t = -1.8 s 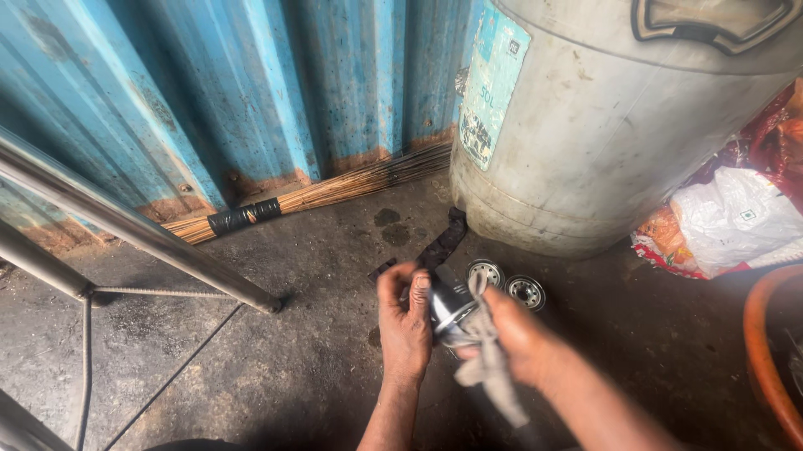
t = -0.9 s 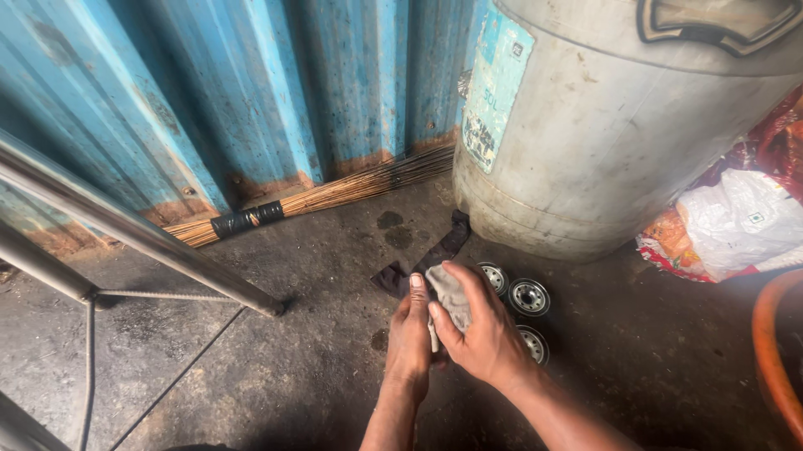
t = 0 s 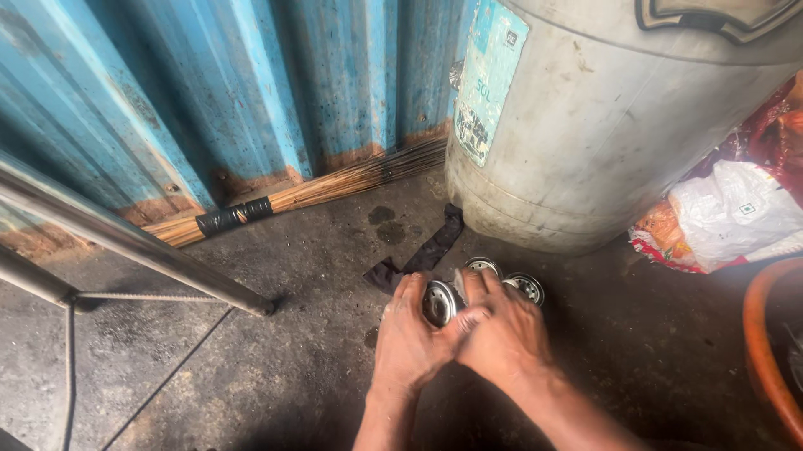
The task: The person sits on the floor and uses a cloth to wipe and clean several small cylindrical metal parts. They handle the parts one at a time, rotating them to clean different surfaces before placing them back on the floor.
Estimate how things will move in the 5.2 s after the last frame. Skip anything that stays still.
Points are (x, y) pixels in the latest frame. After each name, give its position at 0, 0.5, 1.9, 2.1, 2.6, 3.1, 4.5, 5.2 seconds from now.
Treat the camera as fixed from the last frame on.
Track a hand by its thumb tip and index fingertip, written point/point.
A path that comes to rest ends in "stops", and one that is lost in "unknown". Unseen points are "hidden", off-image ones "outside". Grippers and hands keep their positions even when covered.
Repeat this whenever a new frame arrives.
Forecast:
grey cleaning cloth: (462, 286) (541, 385) (473, 312) (485, 360) (411, 377) (409, 308) (456, 337) (456, 291)
black cylindrical oil filter: (442, 304) (475, 348) hidden (458, 328) (392, 291) hidden hidden (454, 330)
left hand: (490, 309)/(422, 269) (462, 308)/(472, 297) (401, 287)/(432, 287) (444, 290)/(467, 304) (347, 297)/(374, 279) (417, 280)/(420, 281) (444, 289)/(453, 289) (426, 283)/(429, 285)
right hand: (457, 328)/(467, 264) (501, 372)/(455, 357) (419, 358)/(409, 288) (459, 261)/(471, 225) (424, 355)/(423, 314) (432, 321)/(426, 291) (448, 297)/(460, 269) (452, 286)/(457, 302)

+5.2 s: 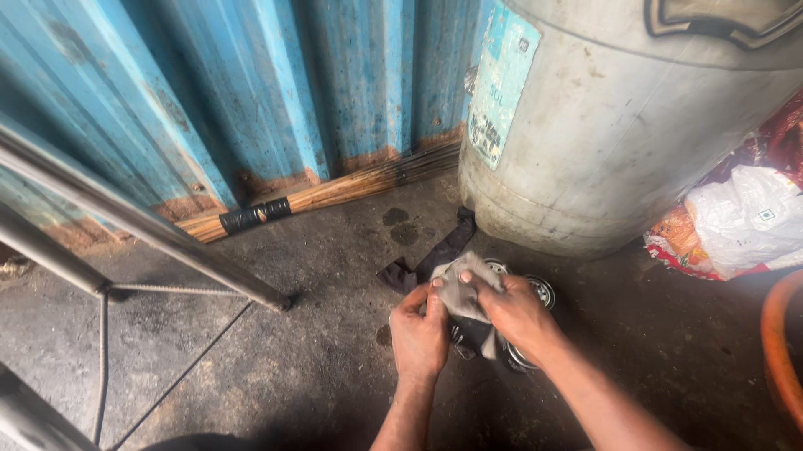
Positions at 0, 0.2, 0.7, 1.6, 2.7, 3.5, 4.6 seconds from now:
grey cleaning cloth: (467, 291) (465, 336) (487, 318) (423, 320) (412, 355) (443, 313) (422, 275)
black cylindrical oil filter: (464, 328) (450, 316) (463, 326) (424, 296) hidden (418, 302) hidden
left hand: (438, 282)/(441, 284) (433, 277)/(434, 285) (439, 278)/(449, 276) (441, 289)/(430, 278) (414, 297)/(428, 290) (393, 280)/(426, 283) (400, 293)/(424, 286)
right hand: (463, 286)/(467, 302) (457, 337)/(460, 283) (481, 294)/(452, 294) (445, 298)/(454, 292) (406, 350)/(440, 292) (469, 278)/(444, 277) (405, 356)/(408, 314)

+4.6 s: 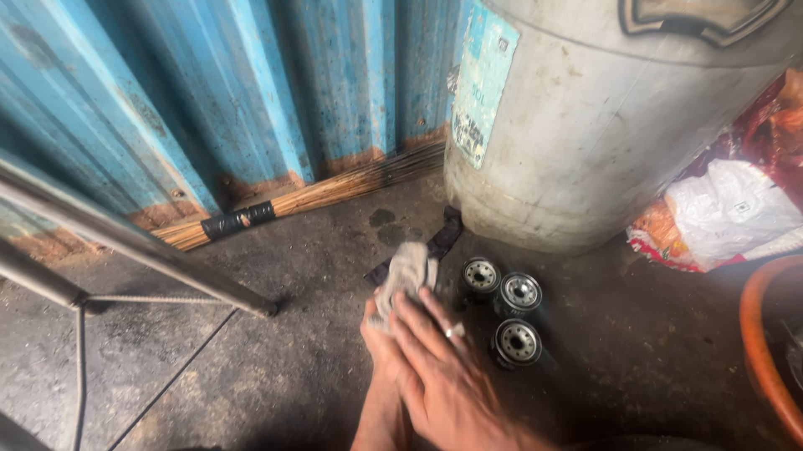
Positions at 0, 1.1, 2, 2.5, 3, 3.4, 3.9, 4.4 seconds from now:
grey cleaning cloth: (406, 278) (473, 284) (440, 318) (438, 289) (462, 338) (444, 331) (423, 299) (408, 295)
black cylindrical oil filter: hidden (433, 307) (416, 304) (439, 322) (429, 317) (447, 356) (411, 320) (410, 315)
left hand: (387, 296)/(412, 289) (384, 286)/(423, 287) (385, 284)/(406, 283) (416, 297)/(444, 310) (398, 294)/(425, 294) (439, 319)/(453, 328) (392, 292)/(411, 290) (374, 295)/(403, 285)
right hand: (391, 360)/(393, 318) (492, 266)/(480, 259) (446, 299)/(441, 300) (451, 313)/(442, 295) (448, 309)/(451, 322) (447, 359)/(433, 338) (422, 337)/(407, 312) (427, 326)/(408, 287)

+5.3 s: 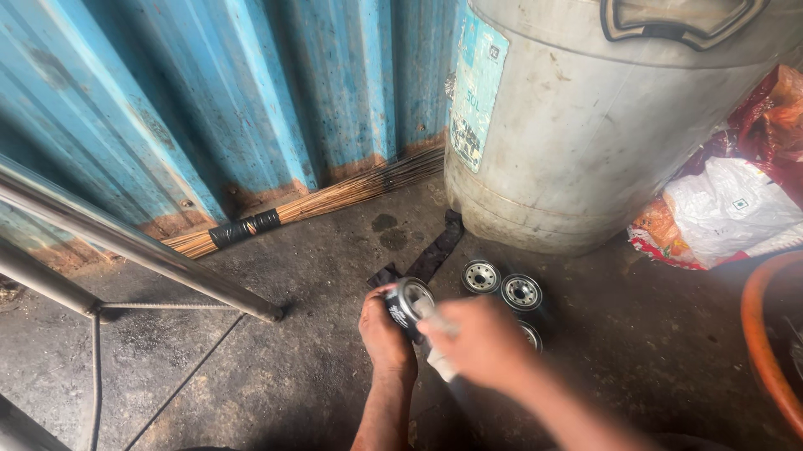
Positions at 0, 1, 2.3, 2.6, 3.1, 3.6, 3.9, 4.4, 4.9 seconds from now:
grey cleaning cloth: (440, 353) (428, 336) (473, 348) (427, 301) (474, 272) (468, 364) (417, 312) (436, 303) (469, 295)
black cylindrical oil filter: (409, 308) hidden (448, 325) (421, 332) (416, 302) (446, 326) (437, 325) (424, 323) (436, 305)
left hand: (372, 298)/(395, 290) (402, 298)/(435, 306) (434, 295)/(432, 292) (395, 273)/(431, 291) (382, 280)/(403, 284) (437, 295)/(439, 297) (393, 291)/(424, 295) (402, 279)/(436, 292) (381, 288)/(425, 283)
right hand: (434, 327)/(434, 329) (425, 321)/(405, 301) (453, 288)/(434, 322) (439, 305)/(438, 273) (498, 274)/(471, 288) (452, 279)/(441, 271) (412, 333)/(406, 292) (450, 286)/(444, 265) (479, 260)/(454, 272)

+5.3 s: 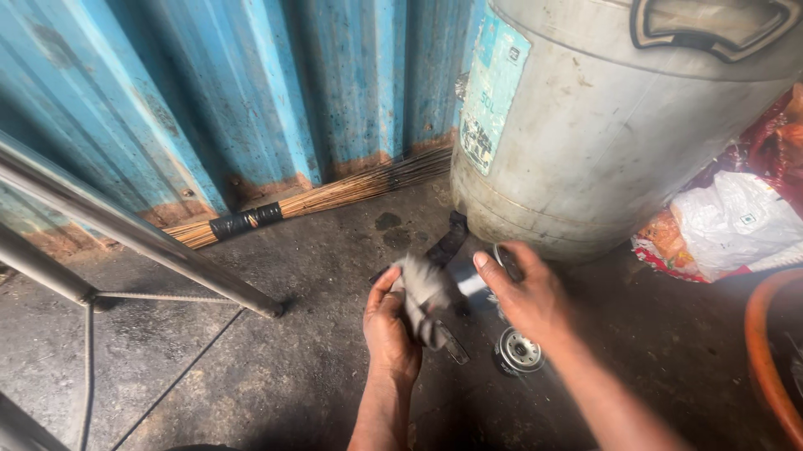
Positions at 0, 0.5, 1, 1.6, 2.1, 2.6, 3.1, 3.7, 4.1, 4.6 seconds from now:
grey cleaning cloth: (423, 298) (454, 296) (455, 293) (462, 354) (485, 313) (436, 341) (474, 338) (472, 303) (452, 291) (460, 350)
black cylindrical oil filter: (487, 272) (474, 286) (466, 291) (453, 300) (501, 265) (497, 331) (520, 304) (526, 291) (508, 289) (476, 295)
left hand: (396, 292)/(400, 270) (464, 294)/(452, 265) (474, 300)/(455, 262) (411, 297)/(449, 300) (462, 318)/(447, 251) (393, 273)/(409, 252) (468, 306)/(456, 292) (455, 303)/(455, 302) (481, 323)/(479, 300) (441, 282)/(471, 296)
right hand: (478, 262)/(497, 259) (476, 260)/(468, 280) (480, 260)/(469, 286) (479, 297)/(463, 263) (513, 230)/(533, 238) (490, 291)/(475, 302) (520, 262)/(493, 283) (522, 254)/(520, 276) (502, 249)/(504, 267) (465, 285)/(469, 283)

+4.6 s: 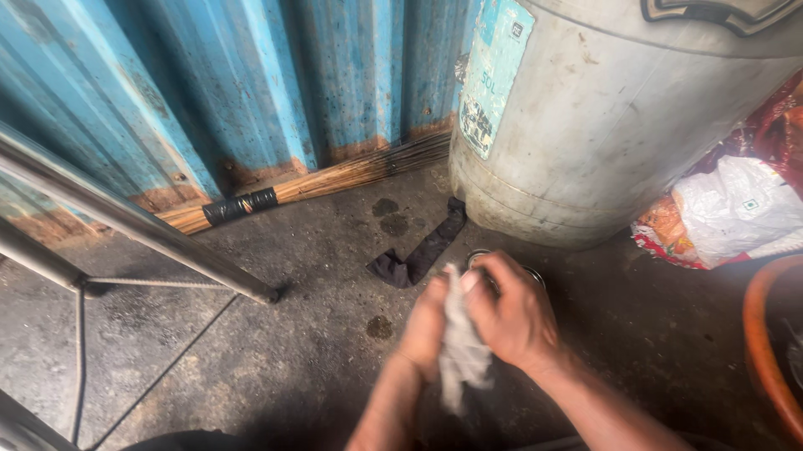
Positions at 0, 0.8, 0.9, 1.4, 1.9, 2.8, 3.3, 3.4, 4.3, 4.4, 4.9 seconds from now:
grey cleaning cloth: (462, 341) (468, 342) (460, 364) (477, 326) (419, 277) (400, 318) (386, 346) (386, 346) (386, 346) (386, 346) (392, 363)
black cylindrical oil filter: (479, 286) (478, 294) (466, 299) (486, 259) (631, 250) hidden hidden hidden hidden hidden hidden
black cylindrical oil filter: (525, 337) (525, 337) (525, 337) (525, 337) (525, 337) (525, 337) (498, 314) (482, 289) (400, 266) (402, 267) (404, 283)
small flat metal blade: hidden hidden hidden hidden hidden (451, 323) (452, 326) (452, 327) (453, 332) (467, 321) (484, 328)
left hand: (444, 272)/(474, 287) (441, 268)/(468, 287) (434, 276)/(465, 294) (448, 292)/(459, 290) (378, 286)/(402, 262) (429, 298)/(418, 307) (499, 345)/(472, 280) (492, 324)/(467, 276) (356, 261)/(393, 256) (363, 262)/(396, 257) (405, 277)/(376, 256)
right hand: (468, 275)/(472, 273) (479, 269)/(478, 269) (478, 279)/(470, 264) (458, 254)/(488, 237) (656, 218)/(624, 239) (550, 332)/(589, 317) (480, 296)/(510, 326) (489, 268)/(494, 317) (465, 348)/(475, 341) (483, 339)/(485, 335) (413, 369)/(425, 356)

